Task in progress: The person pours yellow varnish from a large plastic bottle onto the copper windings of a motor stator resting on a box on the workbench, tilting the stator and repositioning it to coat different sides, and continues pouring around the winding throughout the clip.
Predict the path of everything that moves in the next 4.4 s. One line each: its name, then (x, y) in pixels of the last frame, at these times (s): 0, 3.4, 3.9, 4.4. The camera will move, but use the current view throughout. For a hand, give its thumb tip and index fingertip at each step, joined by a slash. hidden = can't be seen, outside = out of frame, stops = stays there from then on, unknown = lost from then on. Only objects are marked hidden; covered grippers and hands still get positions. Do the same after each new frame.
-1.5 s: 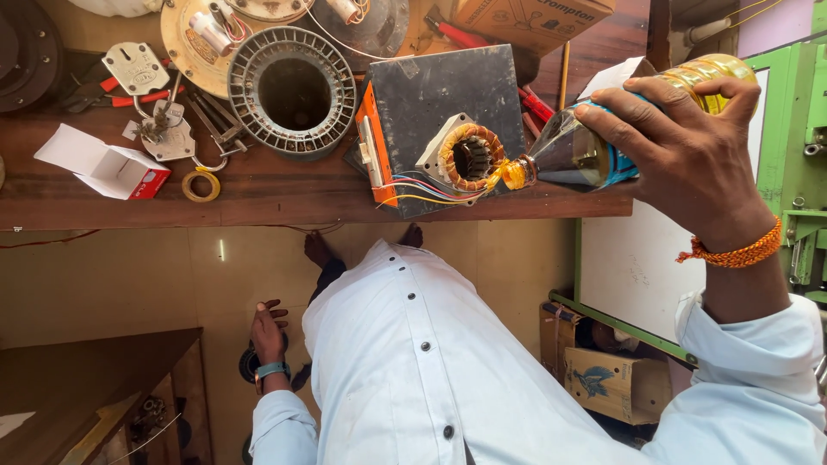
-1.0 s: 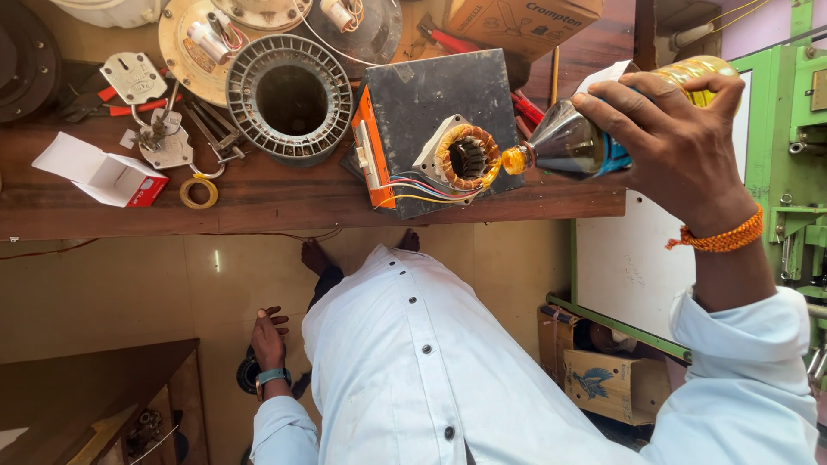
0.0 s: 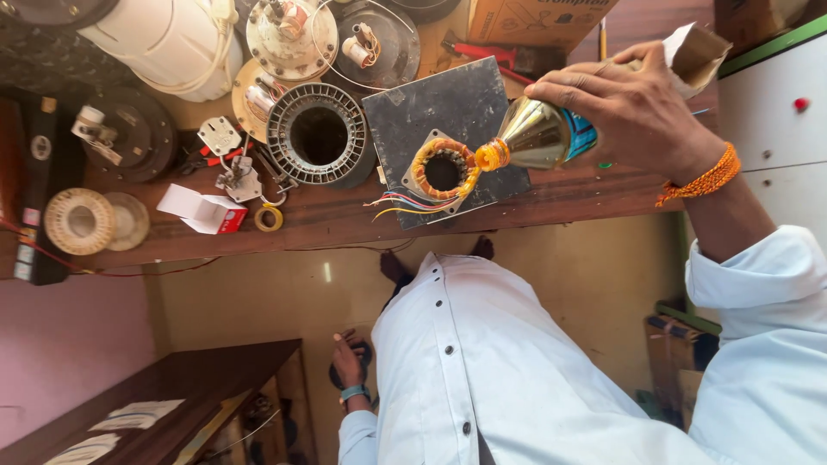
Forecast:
plastic varnish bottle with blue label: (579, 125) hidden (791, 141) hidden
motor stator with copper windings: (441, 171) (441, 171) (465, 127) (462, 122)
left hand: (328, 310)/(355, 307) (498, 186)/(430, 189) (569, 142)/(475, 134) (553, 134)/(468, 124)

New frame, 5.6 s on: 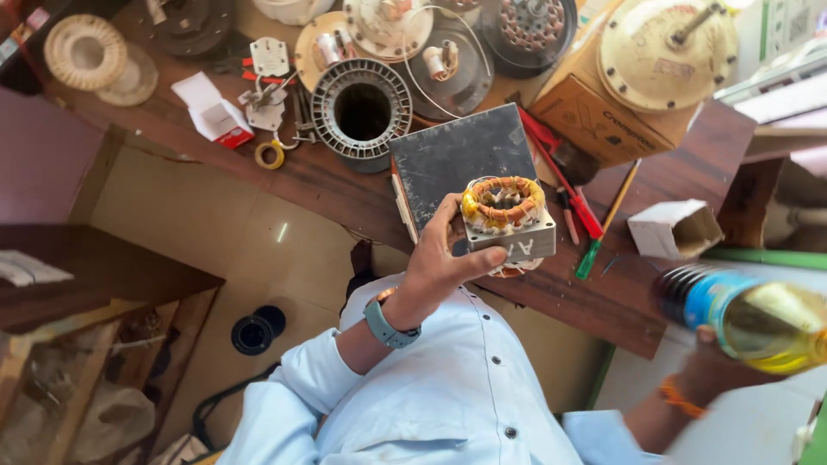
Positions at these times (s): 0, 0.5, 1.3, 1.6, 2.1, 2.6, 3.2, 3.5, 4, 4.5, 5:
plastic varnish bottle with blue label: (746, 316) (714, 254) (624, 213) (636, 211) (706, 211) (707, 206) (671, 198) (627, 182) (641, 196) (669, 217) (637, 209)
motor stator with copper windings: (507, 225) (464, 246) (434, 264) (437, 268) (444, 266) (445, 272) (437, 285) (437, 289) (436, 282) (425, 280) (413, 280)
left hand: (501, 253)/(491, 200) (427, 253)/(459, 224) (388, 273)/(433, 241) (391, 275)/(435, 248) (380, 257)/(458, 238) (367, 234)/(460, 257) (357, 237)/(455, 262) (356, 240)/(454, 262) (357, 226)/(458, 246) (354, 222)/(456, 243) (348, 226)/(441, 246)
right hand: (704, 323)/outside (669, 294)/(739, 220) (572, 299)/(543, 192) (594, 289)/(559, 191) (641, 290)/(620, 187) (641, 280)/(618, 182) (627, 292)/(580, 177) (607, 287)/(520, 175) (625, 278)/(572, 193) (652, 295)/(623, 208) (628, 285)/(571, 194)

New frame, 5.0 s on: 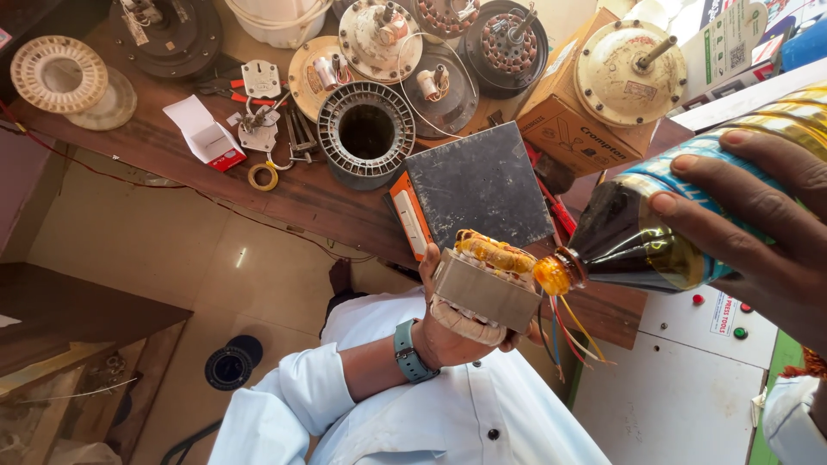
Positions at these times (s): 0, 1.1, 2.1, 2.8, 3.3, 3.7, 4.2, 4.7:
plastic varnish bottle with blue label: (708, 209) (653, 159) (678, 185) (666, 213) (646, 231) (659, 221) (679, 184) (699, 180)
motor stator with copper windings: (486, 287) (472, 271) (467, 279) (453, 292) (453, 302) (472, 301) (511, 300) (533, 299)
left hand: (422, 241)/(521, 253) (417, 234)/(514, 265) (455, 250)/(517, 296) (450, 254)/(504, 271) (433, 263)/(509, 325) (427, 257)/(514, 292) (453, 251)/(542, 293) (476, 258)/(549, 298)
right hand: (693, 272)/(662, 200) (650, 224)/(601, 165) (668, 240)/(619, 192) (652, 271)/(611, 219) (636, 277)/(614, 229) (653, 275)/(624, 222) (675, 245)/(621, 195) (714, 236)/(659, 192)

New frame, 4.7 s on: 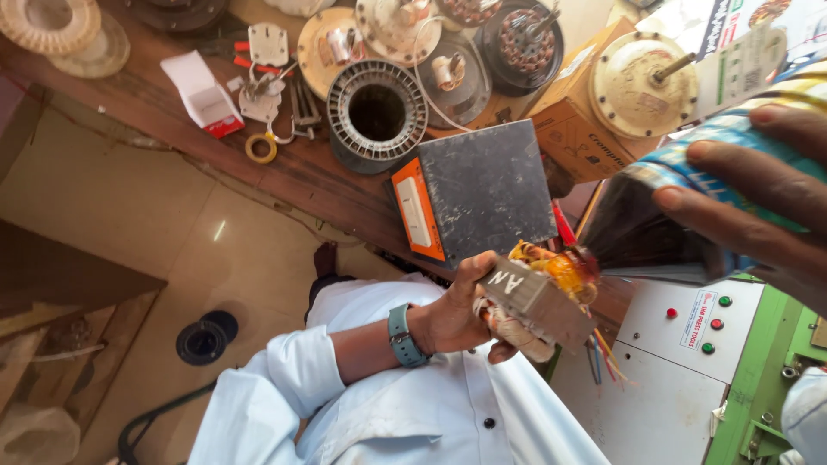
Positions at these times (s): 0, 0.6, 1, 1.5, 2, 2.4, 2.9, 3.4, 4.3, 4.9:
plastic varnish bottle with blue label: (724, 194) (746, 212) (667, 218) (714, 269) (703, 272) (684, 279) (630, 272) (638, 218) (623, 175) (624, 137)
motor stator with copper windings: (536, 300) (549, 311) (550, 299) (530, 270) (511, 237) (481, 221) (480, 217) (486, 211) stops
left hand: (482, 252)/(551, 300) (523, 275)/(549, 288) (529, 297)/(532, 268) (558, 313)/(515, 244) (533, 278)/(496, 216) (500, 260)/(485, 199) (517, 255)/(508, 177) (458, 232)/(435, 174) (318, 194)/(258, 154) (317, 180)/(252, 142)
right hand: (728, 252)/(684, 201) (740, 268)/(693, 229) (654, 255)/(689, 205) (670, 281)/(766, 251) (655, 297)/(757, 253) (627, 302)/(722, 261) (596, 288)/(665, 249) (594, 236)/(621, 191) (589, 214)/(594, 153) (589, 196)/(575, 116)

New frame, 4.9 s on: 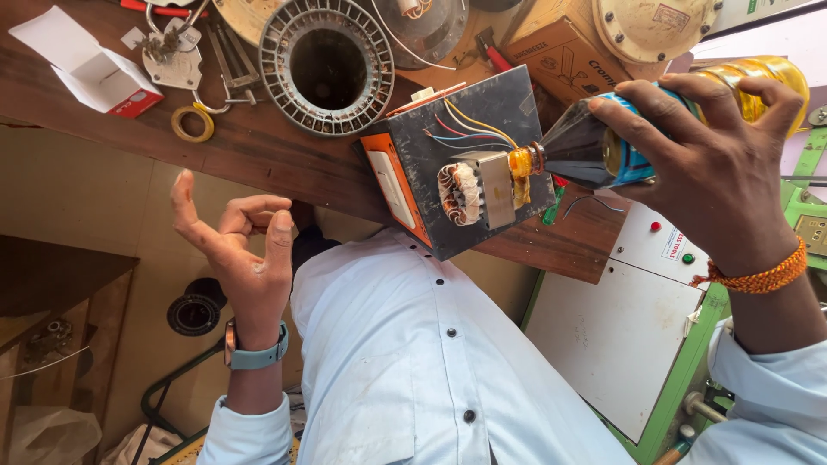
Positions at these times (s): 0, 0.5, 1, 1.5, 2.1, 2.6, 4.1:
plastic varnish bottle with blue label: (656, 132) (661, 110) (647, 145) (643, 151) (629, 201) (613, 222) (611, 287)
left hand: (284, 212)/(190, 182) (284, 193)/(188, 161) (283, 183)/(184, 148) (268, 200)/(168, 172) (247, 222)/(146, 196) (235, 233)/(132, 205) (390, 258)/(322, 207)
right hand: (607, 197)/(597, 107) (618, 178)/(598, 83) (623, 196)/(606, 108) (626, 208)/(603, 111) (608, 251)/(597, 155) (589, 271)/(588, 182) (595, 306)/(645, 266)

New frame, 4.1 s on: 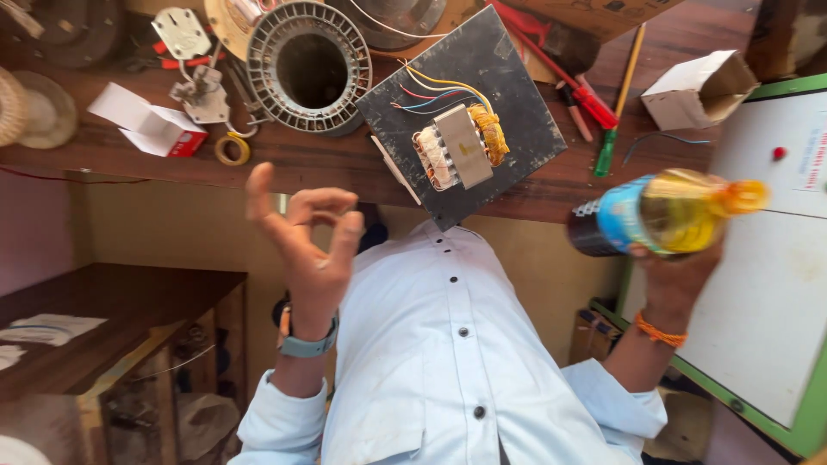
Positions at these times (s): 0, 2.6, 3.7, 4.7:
plastic varnish bottle with blue label: (653, 214) (706, 208) (703, 215) (680, 219)
motor stator with copper windings: (460, 147) (541, 149) (523, 165) (523, 165)
black box with orange front panel: (461, 118) (535, 132) (472, 165) (465, 152)
left hand: (357, 213)/(265, 170) (547, 189)/(585, 167) (444, 131)/(434, 59) (361, 193)/(344, 128)
right hand: (628, 239)/(703, 181) (752, 208)/outside (674, 224)/(765, 237) (467, 296)/(477, 277)

